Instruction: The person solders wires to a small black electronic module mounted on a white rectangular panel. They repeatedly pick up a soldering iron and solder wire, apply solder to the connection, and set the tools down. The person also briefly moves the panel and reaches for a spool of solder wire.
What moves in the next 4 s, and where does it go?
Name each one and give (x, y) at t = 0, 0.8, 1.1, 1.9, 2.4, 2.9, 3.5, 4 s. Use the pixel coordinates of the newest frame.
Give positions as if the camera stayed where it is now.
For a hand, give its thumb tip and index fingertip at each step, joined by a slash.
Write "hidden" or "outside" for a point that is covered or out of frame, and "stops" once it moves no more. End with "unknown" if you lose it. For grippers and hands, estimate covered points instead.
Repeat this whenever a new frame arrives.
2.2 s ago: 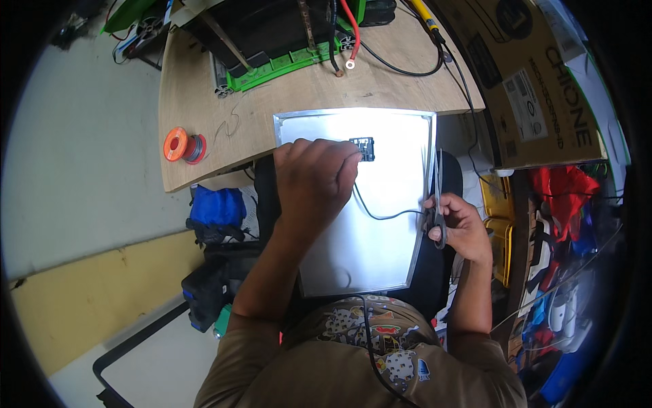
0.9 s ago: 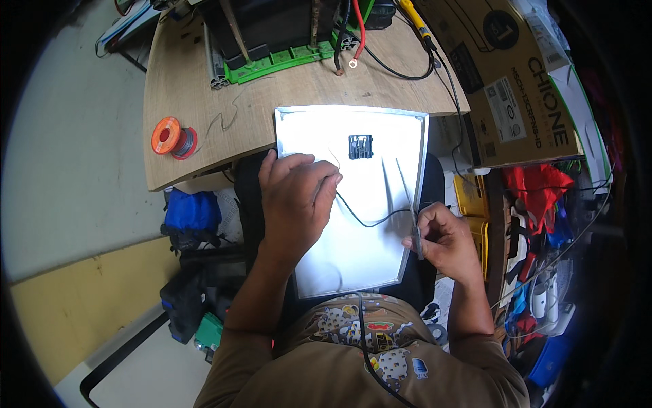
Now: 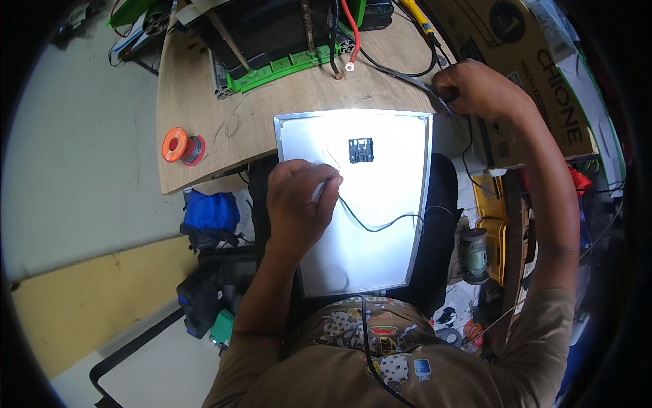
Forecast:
left hand: (335, 181)/(333, 177) (338, 184)/(335, 178) (338, 185)/(335, 177) (337, 186)/(337, 180) (337, 185)/(335, 180) (337, 184)/(335, 180) (337, 184)/(335, 178) (349, 191)/(346, 178)
right hand: (459, 104)/(454, 98) (394, 166)/(394, 144) (374, 164)/(372, 150) (375, 162)/(374, 150) (373, 162)/(373, 150) (370, 161)/(374, 151) (373, 165)/(373, 152) (377, 173)/(361, 161)

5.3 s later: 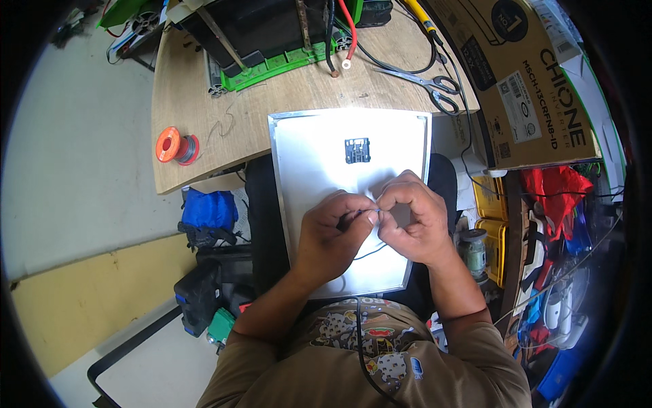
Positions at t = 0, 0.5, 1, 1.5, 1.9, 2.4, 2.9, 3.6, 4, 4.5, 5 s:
thin black cable: (365, 255) (364, 252) (363, 252) (367, 246) (366, 250) (373, 242) (370, 245) (364, 260) (367, 258) hidden hidden
left hand: (371, 216)/(370, 211) (366, 221)/(368, 215) (365, 224)/(366, 219) (354, 217)/(353, 205) (349, 199)/(356, 184) (362, 206)/(358, 198) (362, 210)/(352, 190) (372, 216)/(376, 218) (378, 225)/(376, 227) (372, 232)/(366, 235) (374, 235)/(366, 235)
right hand: (381, 214)/(383, 204) (378, 217)/(380, 210) (373, 221)/(377, 215) (410, 204)/(415, 199) (455, 186)/(457, 175) (390, 218)/(390, 205) (390, 218)/(388, 210) (387, 224)/(389, 216) (386, 226)/(387, 218) (383, 232)/(382, 221) (382, 234)/(386, 226)

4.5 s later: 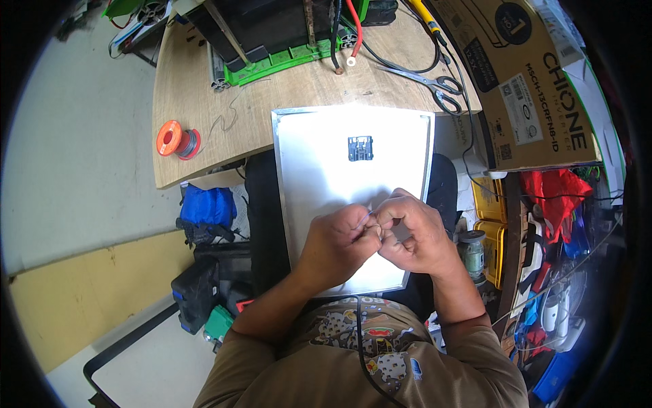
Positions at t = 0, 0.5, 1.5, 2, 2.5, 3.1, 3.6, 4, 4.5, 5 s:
yellow-handled soldering iron: (424, 13) (424, 13) (424, 13) (424, 13) (424, 13) (424, 13) outside (480, 9) (555, 104) (410, 116)
thin black cable: hidden hidden (364, 248) (364, 254) (351, 245) stops
strand of solder wire: (230, 119) (230, 119) (230, 119) (230, 119) (230, 119) (230, 119) (230, 119) (242, 109) (237, 101) (239, 100)
left hand: (373, 231)/(367, 234) (375, 234)/(367, 233) (354, 194)/(356, 192) (367, 211)/(369, 208) (295, 185)/(308, 182) (169, 168)/(172, 152) (230, 119)/(217, 104) (239, 112)/(237, 101) (242, 108)/(241, 98) (244, 107)/(239, 101)
right hand: (384, 231)/(383, 220) (383, 233)/(388, 225) (454, 192)/(456, 180) (385, 212)/(383, 201) (364, 253)/(358, 226) (485, 144)/(479, 141) (413, 13)/(415, 3) (499, 42)/(479, 18) (548, 127)/(549, 124) (457, 132)/(439, 115)

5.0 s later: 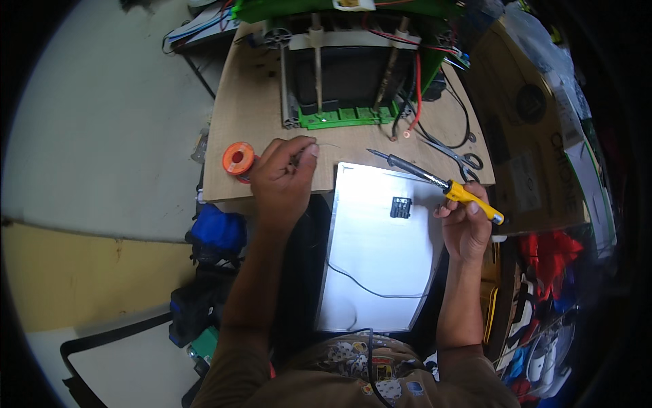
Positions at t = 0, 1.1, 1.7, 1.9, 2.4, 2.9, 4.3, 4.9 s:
yellow-handled soldering iron: (451, 190) (416, 175) (417, 171) (414, 175) (415, 177) (417, 177) (377, 177) (435, 181)
strand of solder wire: (318, 145) (315, 157) (317, 154) (316, 155) (315, 155) (315, 154) (319, 189) (303, 163)
orange solder spool: (240, 161) (240, 161) (240, 161) (240, 161) (240, 161) (240, 161) (240, 161) (254, 162)
left hand: (312, 150)/(308, 144) (318, 161)/(312, 159) (316, 160)/(312, 159) (316, 161)/(312, 158) (315, 159)/(312, 157) (317, 160)/(312, 157) (323, 187)/(314, 182) (306, 168)/(302, 167)
right hand: (476, 202)/(465, 188) (454, 171)/(441, 177) (452, 175)/(443, 173) (449, 180)/(442, 176) (449, 182)/(443, 177) (450, 181)/(444, 177) (370, 219)/(375, 207) (447, 213)/(448, 181)

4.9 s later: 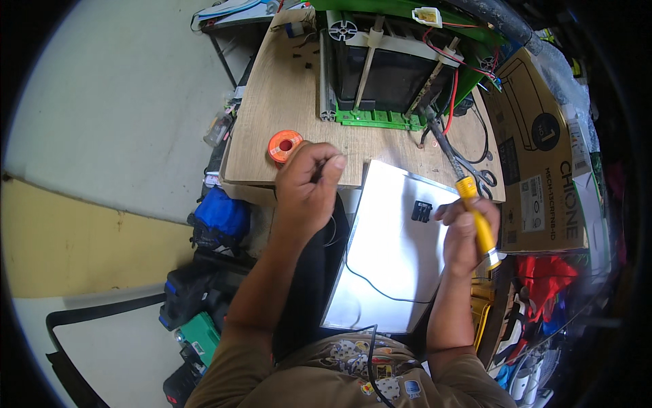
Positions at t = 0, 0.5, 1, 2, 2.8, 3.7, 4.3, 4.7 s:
yellow-handled soldering iron: (466, 189) (466, 181) (463, 182) (462, 182) (461, 184) (465, 181) (539, 253) (549, 296)
strand of solder wire: (344, 155) (373, 147) (379, 153) (379, 151) (379, 153) (376, 152) (359, 155) (355, 150)
left hand: (341, 161)/(336, 160) (364, 152)/(361, 150) (368, 158)/(366, 156) (370, 156)/(368, 154) (369, 157)/(367, 155) (366, 156)/(364, 153) (351, 152)/(347, 149) (350, 146)/(345, 144)
right hand: (467, 221)/(471, 192) (488, 190)/(480, 182) (485, 188)/(476, 182) (482, 192)/(476, 184) (480, 198)/(476, 186) (489, 194)/(478, 181) (520, 272)/(518, 273) (528, 329)/(531, 313)

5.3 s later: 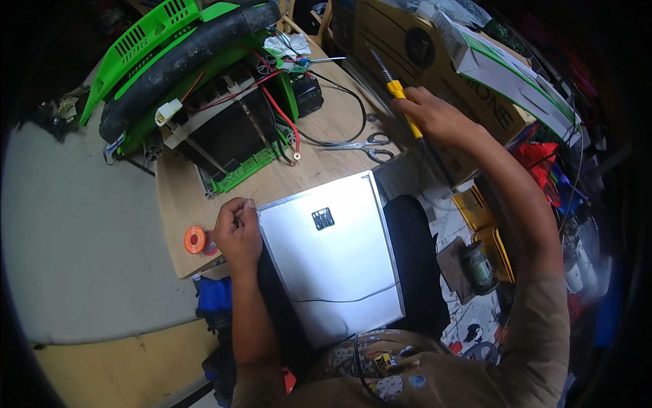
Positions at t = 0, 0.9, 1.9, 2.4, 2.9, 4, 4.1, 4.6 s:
yellow-handled soldering iron: (396, 92) (345, 76) stops
left hand: (248, 202)/(245, 202) (252, 205)/(247, 205) (249, 205)/(245, 205) (246, 201)/(243, 205) (242, 198)/(242, 205) (246, 202)/(243, 185) (248, 201)/(244, 185) (251, 201)/(248, 188)
right hand: (413, 120)/(393, 105) (365, 83)/(342, 68) (350, 88)/(361, 83) (380, 77)/(384, 75) (377, 192)/(370, 194) (375, 179)/(355, 184) (377, 177)/(355, 182) (371, 197)/(361, 189)

